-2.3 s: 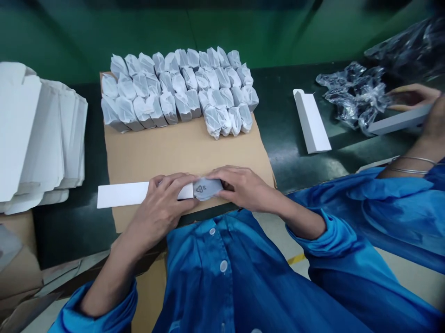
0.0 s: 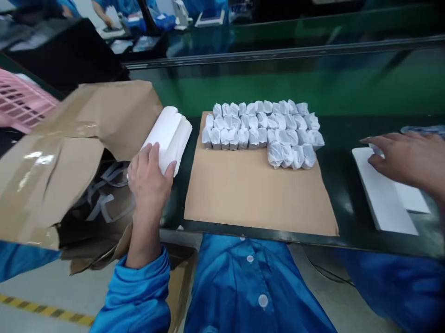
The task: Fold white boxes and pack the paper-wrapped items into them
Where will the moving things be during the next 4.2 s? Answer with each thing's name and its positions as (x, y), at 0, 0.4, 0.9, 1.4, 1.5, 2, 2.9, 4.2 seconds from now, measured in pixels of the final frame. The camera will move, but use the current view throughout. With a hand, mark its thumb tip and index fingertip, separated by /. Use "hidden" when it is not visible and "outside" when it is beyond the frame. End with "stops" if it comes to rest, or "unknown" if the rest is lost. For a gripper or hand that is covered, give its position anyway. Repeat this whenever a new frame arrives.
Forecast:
white cardboard box: (384, 192) (399, 194) stops
white cardboard box: (160, 141) (161, 142) (252, 216) (264, 214) (261, 215) (232, 201) (243, 225) (229, 199)
left hand: (175, 163)/(165, 146) (166, 164)/(164, 153) (228, 204)/(219, 189) (228, 207)/(231, 200) (223, 203)/(229, 201) (257, 204)/(221, 174) (256, 219)/(242, 189) (228, 197)/(221, 167)
right hand: (365, 147)/(357, 142) (222, 202)/(216, 179) (266, 230)/(256, 211) (271, 223)/(262, 197) (276, 218)/(264, 199) (249, 230)/(253, 193) (253, 201)/(249, 191) (272, 163)/(264, 162)

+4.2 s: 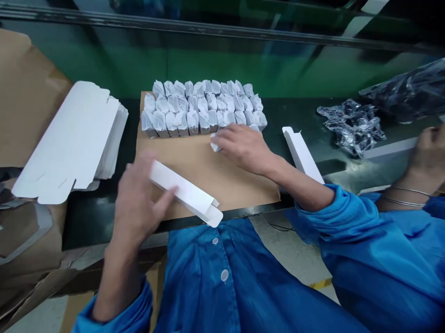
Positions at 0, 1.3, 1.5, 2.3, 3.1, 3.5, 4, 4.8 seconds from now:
white cardboard box: (182, 190) (161, 199) (161, 200) (216, 186) (288, 169) stops
white cardboard box: (67, 142) (67, 142) (67, 142) (69, 132) (210, 198) (211, 205) (216, 199) (198, 203)
paper-wrapped item: (218, 142) (215, 187) hidden hidden hidden hidden hidden hidden
left hand: (178, 188)/(162, 156) (194, 199)/(213, 200) (194, 198)/(208, 191) (105, 157)/(82, 134) (179, 194)/(176, 191) (180, 207)/(184, 191) (187, 202)/(188, 192) (210, 197)/(186, 167)
right hand: (220, 144)/(213, 145) (218, 191)/(208, 177) (213, 189)/(208, 169) unknown

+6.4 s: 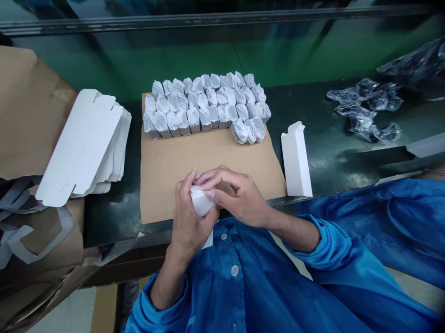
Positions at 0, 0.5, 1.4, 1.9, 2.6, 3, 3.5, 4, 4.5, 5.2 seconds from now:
white cardboard box: (202, 211) (207, 213) (173, 198) (166, 201) (166, 202) (281, 172) (289, 147) stops
white cardboard box: (79, 147) (79, 147) (79, 147) (79, 147) (79, 147) (63, 143) (47, 108) (230, 202) (231, 197) (201, 197)
paper-wrapped item: (238, 131) (238, 131) (226, 152) (225, 190) hidden hidden hidden hidden hidden hidden
left hand: (217, 201)/(194, 170) (214, 192)/(196, 167) (201, 205)/(204, 187) (191, 202)/(210, 204) (196, 199)/(213, 193) (123, 170)/(95, 144) (108, 179)/(76, 156) (200, 196)/(186, 172) (198, 196)/(199, 190) (215, 186)/(195, 164)
right hand: (206, 192)/(202, 193) (200, 188)/(198, 184) (233, 153)/(229, 145) (229, 186)/(219, 174) (204, 186)/(199, 168) (284, 132)/(275, 132) (290, 116)/(282, 104) (233, 209)/(227, 194) (225, 205)/(220, 183) (210, 206)/(202, 176)

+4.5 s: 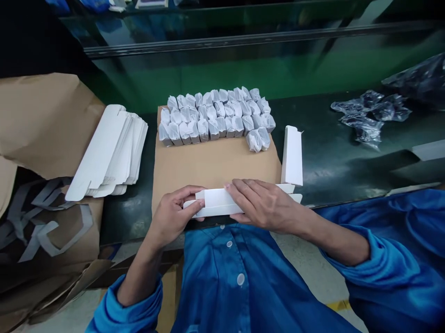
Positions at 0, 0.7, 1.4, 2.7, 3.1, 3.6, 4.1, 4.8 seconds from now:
white cardboard box: (236, 201) (209, 200) (216, 213) (192, 190) (189, 205) (190, 201) stops
paper-wrapped item: (254, 141) (254, 141) (254, 141) (245, 142) (244, 142) (235, 163) (242, 203) (265, 185)
left hand: (205, 199)/(206, 194) (222, 190)/(204, 169) (230, 200)/(200, 171) (203, 206)/(219, 190) (215, 204)/(228, 191) (217, 205)/(229, 199) (214, 207)/(229, 210) (218, 204)/(230, 196)
right hand: (231, 209)/(227, 187) (217, 208)/(210, 180) (212, 185)/(212, 182) (249, 152)/(246, 152) (244, 153)/(242, 149) (235, 173)/(236, 153) (245, 203)/(235, 190) (266, 200)/(257, 180)

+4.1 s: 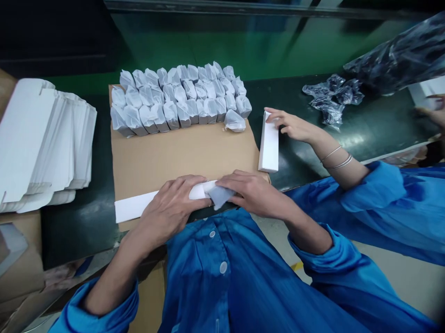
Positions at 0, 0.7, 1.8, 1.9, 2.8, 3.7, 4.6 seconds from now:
white cardboard box: (163, 201) (159, 200) (178, 185) stops
paper-wrapped item: (221, 194) (245, 172) (235, 171) (246, 162) (265, 95) (254, 96) (259, 97)
left hand: (192, 202)/(209, 202) (196, 199)/(207, 189) (196, 186)/(202, 185) unknown
right hand: (224, 193)/(213, 181) (244, 189)/(235, 169) (237, 187)/(236, 168) (245, 176)/(246, 160) (251, 107)/(254, 98) (241, 102)/(243, 102) (243, 103)/(246, 105)

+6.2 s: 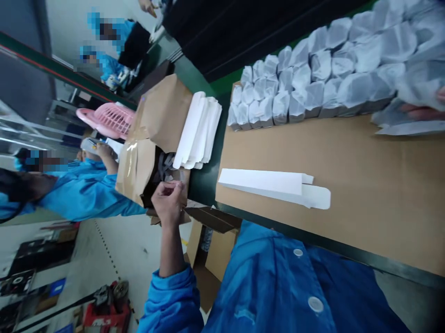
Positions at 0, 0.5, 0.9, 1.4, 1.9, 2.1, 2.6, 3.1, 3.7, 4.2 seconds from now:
white cardboard box: (268, 186) (268, 186) (268, 186) (252, 181) (249, 186) (245, 186) (296, 180) hidden hidden hidden
white cardboard box: (189, 130) (189, 130) (189, 130) (189, 130) (189, 130) (189, 130) (189, 130) (188, 131) (273, 208) (301, 214)
paper-wrapped item: hidden hidden (429, 84) (335, 201) (313, 206) (305, 199) hidden hidden hidden hidden
left hand: (180, 181)/(176, 188) (169, 172)/(162, 168) unknown

